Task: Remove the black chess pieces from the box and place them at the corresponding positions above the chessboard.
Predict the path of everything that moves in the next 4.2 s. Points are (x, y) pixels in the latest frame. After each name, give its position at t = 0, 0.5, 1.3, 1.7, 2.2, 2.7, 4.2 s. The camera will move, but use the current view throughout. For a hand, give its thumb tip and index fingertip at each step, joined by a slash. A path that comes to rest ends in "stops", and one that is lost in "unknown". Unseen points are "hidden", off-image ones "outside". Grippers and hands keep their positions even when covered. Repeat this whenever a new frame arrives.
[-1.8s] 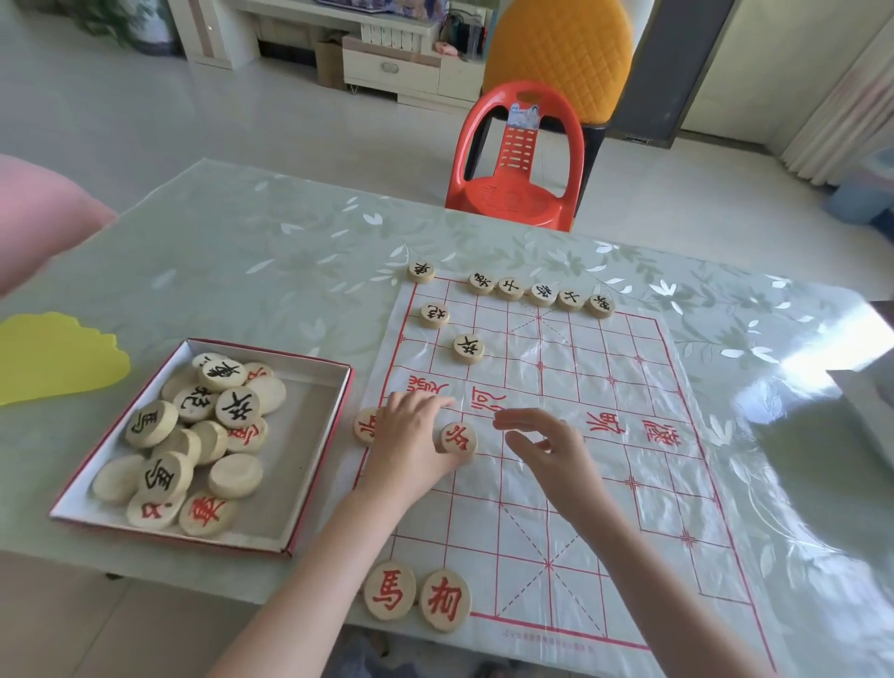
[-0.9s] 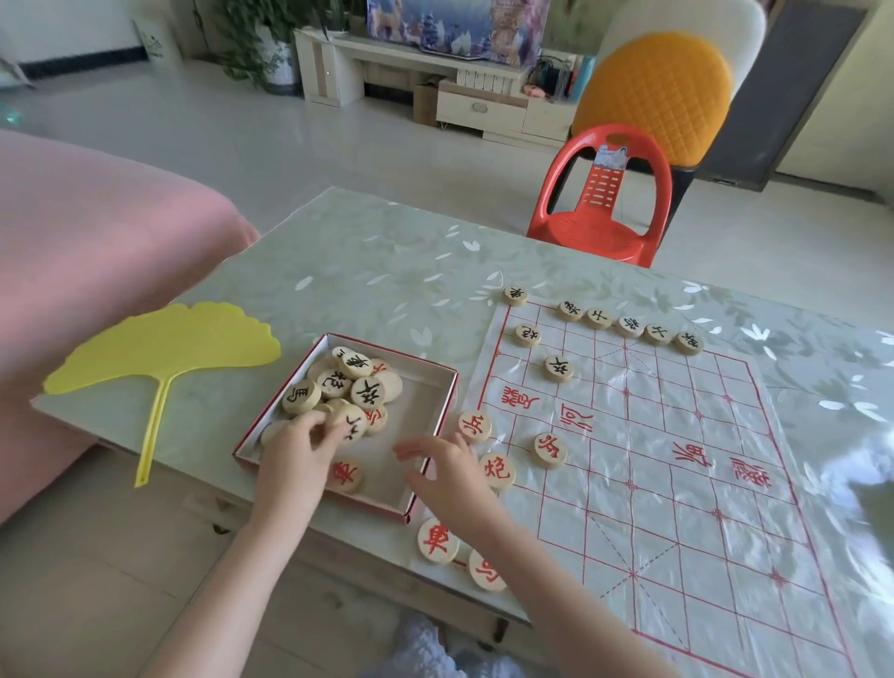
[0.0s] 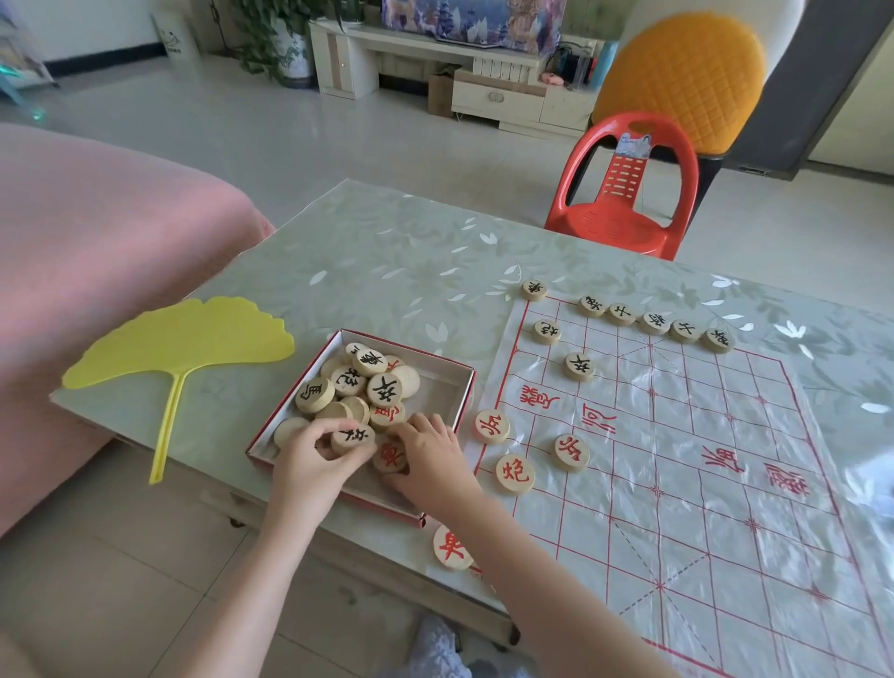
black soldier chess piece: (352, 438) (360, 465) (515, 415) (660, 385) (654, 388) stops
red chariot chess piece: (391, 456) (427, 455) (568, 463) (710, 509) (740, 514) outside outside
left hand: (375, 444)/(365, 426) (380, 467)/(372, 463) (535, 431)/(528, 393) (680, 408)/(670, 367) (681, 409)/(664, 369) (748, 556)/(763, 528) (438, 470)/(455, 451)
right hand: (386, 470)/(390, 423) (414, 468)/(429, 425) (547, 481)/(564, 443) (690, 523)/(710, 487) (716, 529)/(738, 496) outside (529, 502)/(528, 462)

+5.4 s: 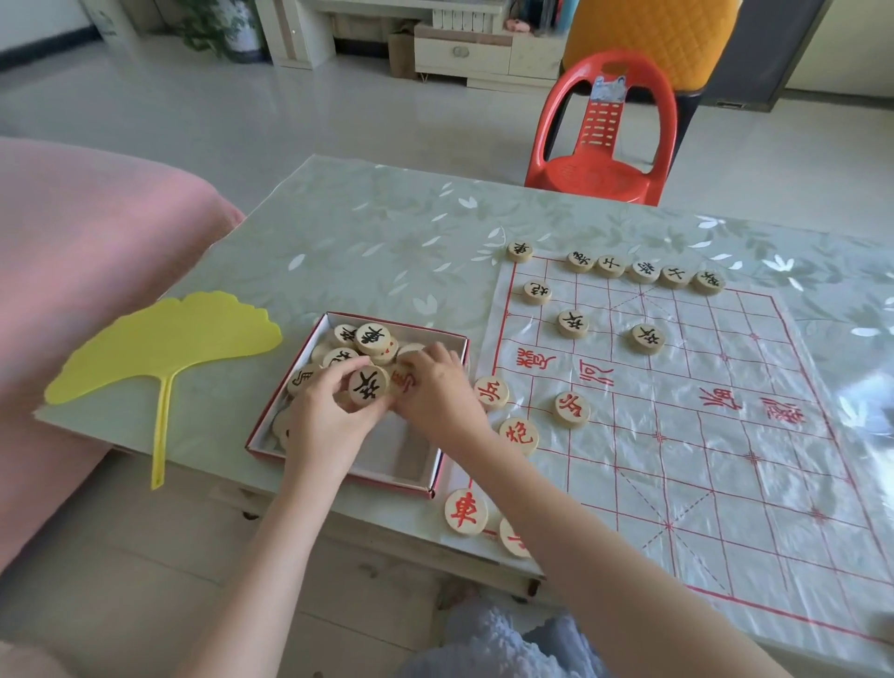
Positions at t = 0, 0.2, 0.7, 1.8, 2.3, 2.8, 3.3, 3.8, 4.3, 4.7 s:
black soldier chess piece: (367, 384) (413, 393) (562, 460) (771, 485) (730, 356) stops
red horse chess piece: (404, 379) (490, 423) (639, 524) (872, 626) (870, 621) (870, 621) (870, 621) hidden hidden hidden
black soldier chess piece: (412, 352) (412, 352) (412, 352) (412, 352) (412, 352) (412, 352) (412, 352) (416, 357) (422, 352) (410, 398)
left hand: (396, 394)/(376, 358) (437, 411)/(416, 366) (590, 492)/(578, 436) (815, 519)/(798, 467) (759, 373)/(740, 340) (758, 361)/(734, 322) (529, 376)/(534, 358) (420, 386)/(421, 349) (424, 359)/(416, 342) (401, 393)/(398, 361)
right hand: (389, 394)/(402, 359) (469, 442)/(484, 399) (615, 542)/(636, 491) (865, 640)/(856, 567) (820, 442)/(819, 417) (789, 443)/(787, 419) (640, 414)/(635, 388) (529, 419)/(523, 391) (504, 424)/(496, 399) (459, 413)/(451, 389)

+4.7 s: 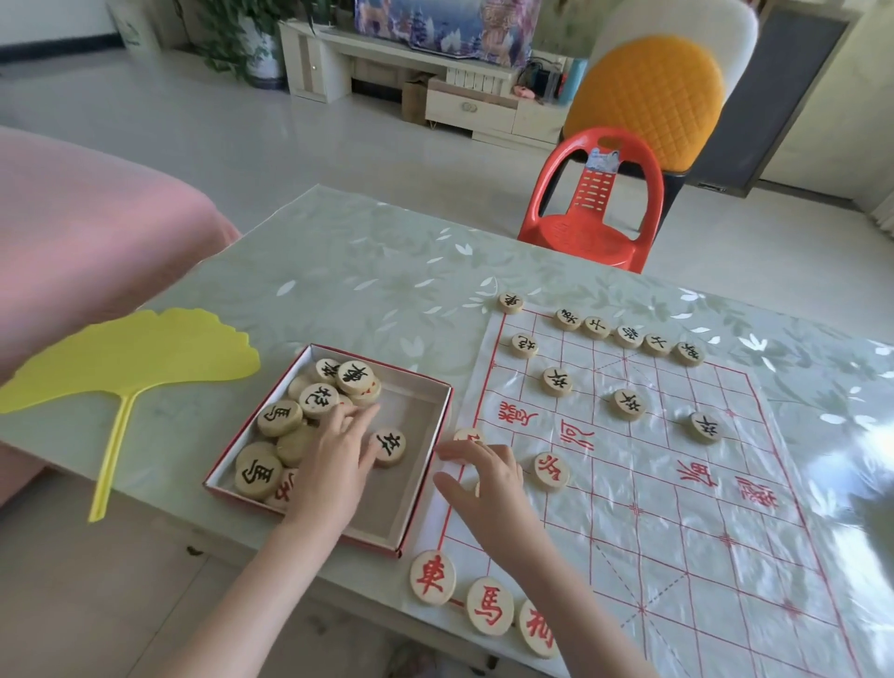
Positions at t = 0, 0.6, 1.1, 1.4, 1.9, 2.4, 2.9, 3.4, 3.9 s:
black soldier chess piece: (387, 445) (371, 476) (369, 474) (375, 464) (539, 429) (757, 439) (775, 448) stops
black chariot chess piece: (355, 376) (356, 374) (386, 399) (457, 401) (607, 433) (801, 426) (781, 395) (747, 375) (751, 374)
left hand: (378, 438)/(379, 404) (383, 505)/(371, 458) (384, 485)/(375, 442) (394, 479)/(381, 437) (566, 452)/(556, 406) (788, 456)/(769, 417) (806, 463)/(781, 424) (792, 440)/(776, 408) (701, 429)/(701, 403)
right hand: (437, 468)/(431, 440) (347, 380)/(353, 350) (370, 416)/(383, 380) (445, 420)/(451, 377) (598, 452)/(599, 406) (789, 442)/(793, 407) (773, 408)/(779, 380) (732, 377)/(750, 358) (687, 395)/(693, 376)

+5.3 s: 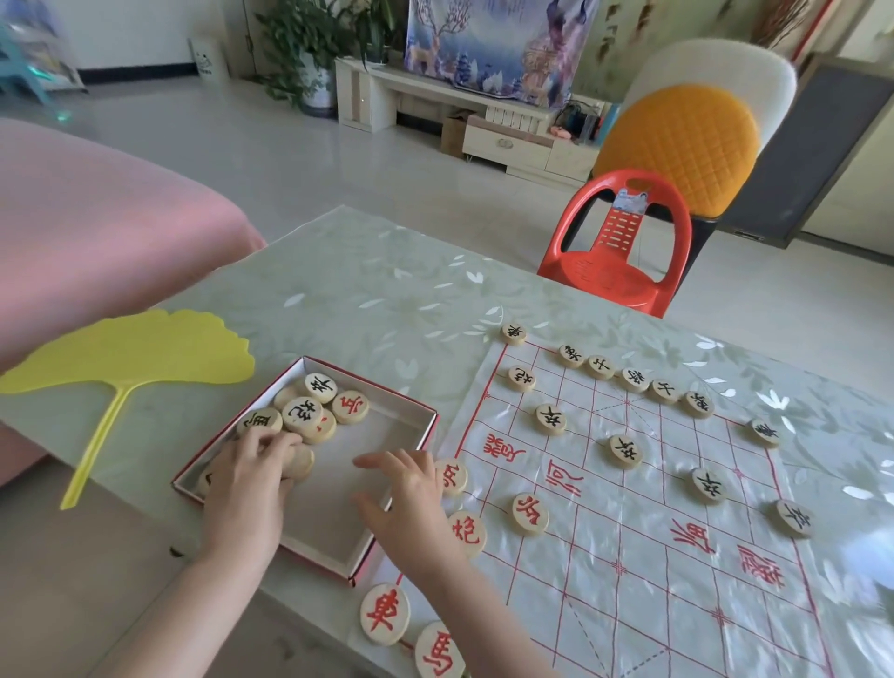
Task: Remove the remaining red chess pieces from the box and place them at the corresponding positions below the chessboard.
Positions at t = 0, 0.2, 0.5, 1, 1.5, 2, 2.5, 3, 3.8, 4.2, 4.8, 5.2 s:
red soldier chess piece: (295, 460) (284, 454) (285, 471) (302, 480) (310, 473) (433, 573) (476, 640) (555, 575) (625, 569) stops
red advisor chess piece: (316, 467) (316, 467) (320, 462) (352, 436) (366, 436) (548, 599) outside stops
red general chess piece: (255, 501) (255, 501) (255, 501) (255, 501) (255, 501) (255, 501) (255, 501) (255, 501) (255, 501) (261, 501) (295, 495) (283, 503)
red soldier chess piece: (351, 405) (351, 405) (351, 405) (351, 405) (351, 405) (351, 405) (351, 405) (351, 405) (351, 405) (351, 405) (351, 405) (375, 419)
left hand: (279, 498)/(294, 461) (274, 472)/(294, 442) (288, 499)/(295, 462) (319, 496)/(296, 445) (327, 495)/(312, 450) (457, 604)/(443, 533) outside/(489, 594) (581, 604)/(561, 535) (588, 543)/(574, 498) (264, 504)/(253, 500) (317, 515)/(299, 475) (305, 517)/(291, 474)
right hand: (364, 485)/(355, 450) (347, 484)/(332, 449) (328, 475)/(327, 436) (363, 446)/(363, 413) (354, 444)/(375, 413) (531, 625)/(543, 563) outside/(540, 651) (638, 648)/(634, 615) (641, 648)/(628, 624) (513, 610)/(496, 589) (423, 521)/(408, 490) (347, 419)/(332, 388)

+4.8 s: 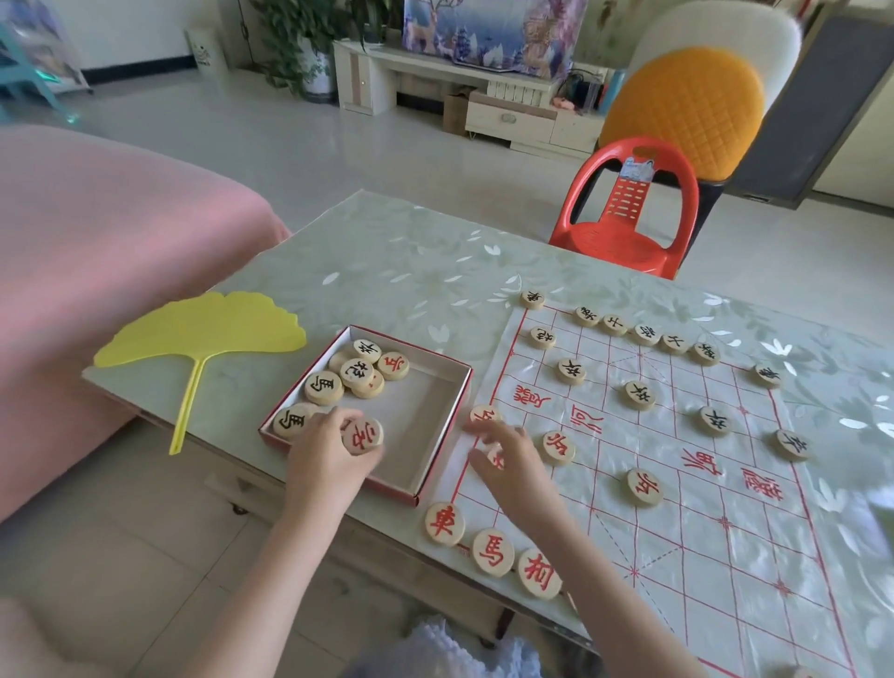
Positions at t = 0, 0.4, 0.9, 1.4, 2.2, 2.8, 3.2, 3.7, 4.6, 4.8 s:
red general chess piece: (362, 435) (353, 441) (381, 439) (543, 510) (627, 607) (632, 608) (636, 617) stops
red soldier chess piece: (393, 365) (420, 373) (464, 385) (657, 551) (778, 603) (732, 514) stops
red advisor chess piece: (369, 384) (369, 384) (369, 384) (369, 384) (369, 384) (369, 384) (369, 384) (374, 377) (396, 449) (395, 449)
black cannon chess piece: (356, 372) (356, 372) (356, 372) (356, 372) (356, 372) (356, 372) (356, 372) (356, 372) (339, 365) (342, 370)
left hand: (382, 449)/(364, 418) (373, 451)/(358, 417) (401, 455)/(386, 414) (573, 544)/(555, 479) (682, 639)/(640, 568) (697, 637)/(633, 547) (467, 457)/(461, 439) (379, 396)/(380, 367) (412, 452)/(398, 417) (415, 453)/(399, 418)
right hand: (473, 447)/(457, 424) (393, 377)/(377, 351) (442, 386)/(445, 363) (632, 561)/(661, 500) (755, 611)/(774, 559) (705, 524)/(716, 490) (631, 461)/(633, 430) (472, 412)/(462, 390) (342, 379)/(333, 351) (336, 385)/(330, 355)

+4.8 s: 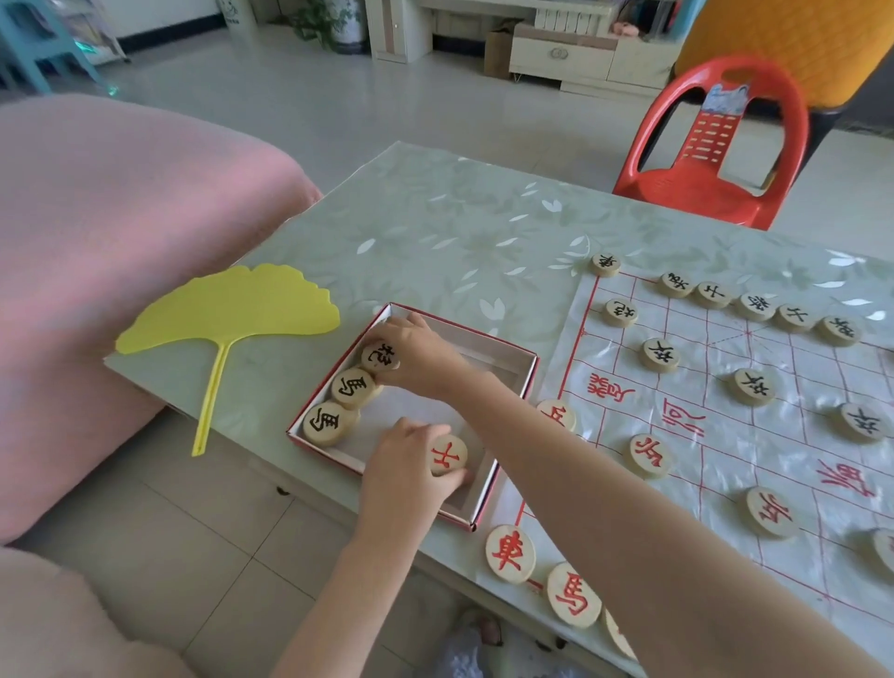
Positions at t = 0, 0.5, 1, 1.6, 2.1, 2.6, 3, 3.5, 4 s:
red advisor chess piece: (446, 454) (507, 453) outside outside outside outside stops
black cannon chess piece: (380, 356) (586, 404) outside outside outside outside outside outside outside
left hand: (469, 461)/(449, 416) (537, 485)/(501, 404) outside outside outside/(877, 666) outside outside/(872, 499) (661, 473)/(650, 439) (374, 402)/(368, 376)
right hand: (375, 375)/(366, 339) (568, 432)/(592, 362) outside outside outside outside (888, 419)/outside (835, 446)/(831, 404) (602, 453)/(584, 424)

